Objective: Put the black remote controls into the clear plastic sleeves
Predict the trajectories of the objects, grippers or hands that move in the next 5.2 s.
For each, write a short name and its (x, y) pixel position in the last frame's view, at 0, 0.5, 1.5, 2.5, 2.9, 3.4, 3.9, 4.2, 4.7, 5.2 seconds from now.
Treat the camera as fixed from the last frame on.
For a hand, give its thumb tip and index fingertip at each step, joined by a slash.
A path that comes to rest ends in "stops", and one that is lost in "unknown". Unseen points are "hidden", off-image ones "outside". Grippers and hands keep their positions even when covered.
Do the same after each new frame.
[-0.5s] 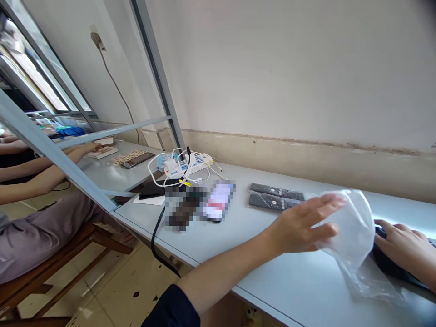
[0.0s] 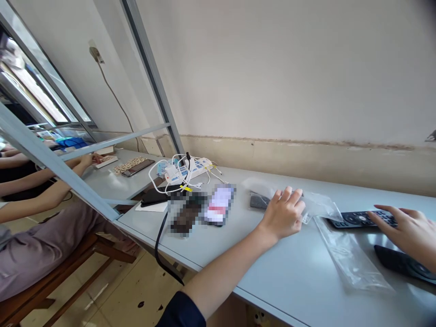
black remote control: (362, 220) (365, 218) (359, 200) (365, 212) (367, 215) (344, 219) (320, 222) (317, 222) (332, 217) (333, 222)
clear plastic sleeve: (293, 198) (287, 202) (279, 204) (277, 204) (278, 207) (271, 212) (268, 219) (268, 219) (278, 215) (285, 221)
left hand: (296, 213)/(298, 211) (299, 216)/(307, 212) (286, 206)/(295, 209) (295, 207)/(300, 200) (306, 219)/(303, 205) (307, 226)/(300, 210) (311, 232)/(306, 216) (312, 232)/(307, 216) (312, 233)/(305, 210) (321, 239)/(309, 213)
right hand: (364, 209)/(367, 211) (364, 204)/(386, 204) (380, 219)/(350, 223) (398, 203)/(395, 196) (395, 204)/(398, 192) (363, 214)/(367, 206) (338, 217)/(335, 214) (332, 218)/(331, 216) (363, 203)/(339, 209) (358, 209)/(333, 210)

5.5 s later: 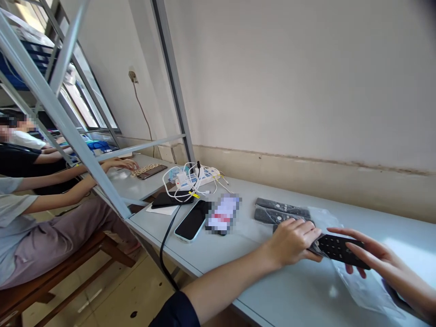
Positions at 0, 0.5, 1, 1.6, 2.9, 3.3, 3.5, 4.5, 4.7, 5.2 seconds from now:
black remote control: (324, 244) (318, 247) (328, 231) (309, 238) (279, 233) (279, 232) (278, 232) (280, 234) (281, 234) (277, 227)
black remote control: (402, 302) (402, 302) (402, 302) (402, 302) (402, 302) (402, 302) (402, 302) (402, 302) (402, 302) outside
clear plastic sleeve: (290, 238) (284, 235) (300, 226) (309, 238) (284, 235) (285, 234) (284, 234) (286, 236) (287, 236) (283, 229)
left hand: (327, 265)/(318, 235) (338, 272)/(330, 238) (317, 244)/(306, 219) (323, 253)/(318, 226) (320, 256)/(320, 241) (328, 257)/(321, 241) (327, 250)/(322, 234) (299, 240)/(303, 218) (310, 237)/(308, 218) (300, 227)/(295, 209)
right hand: (343, 242)/(325, 238) (331, 241)/(335, 268) (362, 222)/(340, 230) (342, 241)/(322, 231) (330, 242)/(329, 240) (348, 239)/(341, 239) (346, 236)/(340, 238) (345, 231)/(342, 241) (360, 228)/(357, 237) (407, 266)/(417, 290)

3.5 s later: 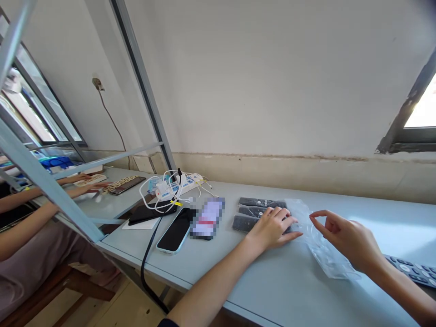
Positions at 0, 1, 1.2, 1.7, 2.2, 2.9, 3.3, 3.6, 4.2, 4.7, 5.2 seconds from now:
black remote control: (412, 272) (412, 272) (412, 272) (426, 279) (407, 260) (382, 245) (367, 234) (363, 235) (341, 225) (328, 212) (321, 198)
clear plastic sleeve: (264, 227) (266, 229) (267, 229) (264, 223) (275, 223) stops
clear plastic sleeve: (330, 257) (330, 257) (330, 257) (330, 257) (330, 257) (351, 260) (352, 252) (256, 178) (270, 200) (276, 204) (264, 204)
left hand: (301, 234)/(296, 221) (278, 230)/(280, 209) (287, 226)/(284, 209) (278, 218)/(273, 203) (288, 221)/(299, 220) (341, 277)/(331, 262) (332, 243)/(330, 242) (237, 178)/(241, 178) (269, 199)/(274, 201) (272, 198)/(280, 200) (271, 201)/(279, 198)
right hand: (311, 218)/(310, 222) (312, 215)/(312, 224) (323, 210)/(322, 219) (359, 235)/(367, 253) (335, 224)/(327, 221) (340, 222)/(342, 228) (351, 219)/(347, 223) (354, 232)/(364, 240) (335, 221)/(348, 233) (331, 217)/(328, 223) (342, 207)/(323, 197)

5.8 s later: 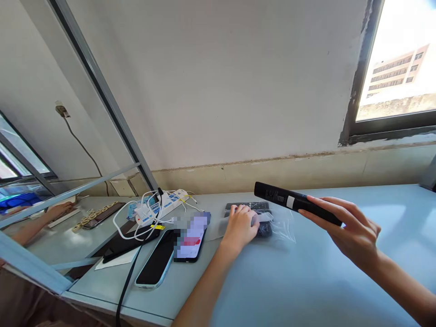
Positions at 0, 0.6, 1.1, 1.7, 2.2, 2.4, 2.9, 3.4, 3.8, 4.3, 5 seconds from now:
black remote control: (298, 203) (300, 198) (307, 198) (308, 209) (291, 224) (276, 230) (274, 231) (281, 209) (273, 214) (258, 233) (241, 242)
clear plastic sleeve: (238, 224) (244, 213) (245, 214) (245, 218) (244, 230) (242, 230) (240, 226) (255, 214) (260, 217) (269, 234) (251, 243)
left hand: (254, 219)/(257, 218) (249, 206)/(254, 209) (248, 208)/(255, 210) (270, 221)/(268, 212) (274, 233)/(271, 227) (273, 231)/(270, 224) (285, 234)/(276, 224) (264, 220)/(261, 208) (269, 225)/(265, 209) (281, 245)/(279, 224) (277, 256)/(278, 245)
right hand: (319, 207)/(297, 210) (326, 201)/(301, 203) (334, 192)/(331, 193) (329, 193)/(324, 199) (309, 202)/(299, 214) (288, 221)/(279, 220) (289, 230)/(271, 220) (311, 195)/(293, 199) (300, 205)/(288, 196) (285, 232)/(274, 221) (298, 206)/(292, 201)

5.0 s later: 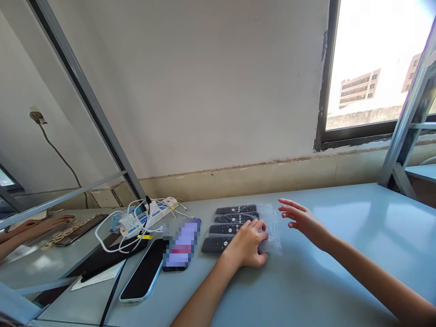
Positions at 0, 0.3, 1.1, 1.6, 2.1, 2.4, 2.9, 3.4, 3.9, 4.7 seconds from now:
black remote control: (230, 245) (231, 246) (246, 239) (259, 236) (255, 238) stops
clear plastic sleeve: (240, 245) (242, 247) (256, 240) (268, 236) stops
left hand: (263, 255)/(265, 244) (270, 240)/(269, 227) (251, 225)/(238, 209) (261, 220)/(246, 207) (234, 207)/(231, 202) (223, 215)/(225, 211) (223, 216)/(226, 213) stops
right hand: (280, 206)/(275, 202) (290, 198)/(290, 200) (289, 203)/(293, 209) (289, 206)/(291, 209) (301, 199)/(303, 202) (299, 202)/(293, 200) (299, 217)/(300, 208) stops

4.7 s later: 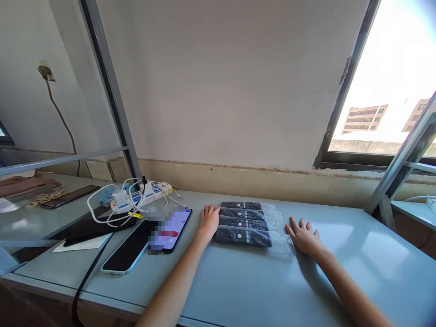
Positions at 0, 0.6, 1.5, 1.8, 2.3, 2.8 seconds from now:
left hand: (214, 214)/(220, 208) (214, 214)/(220, 209) (214, 214)/(220, 209) (202, 204)/(202, 195) (184, 204)/(169, 201) (189, 203)/(176, 201)

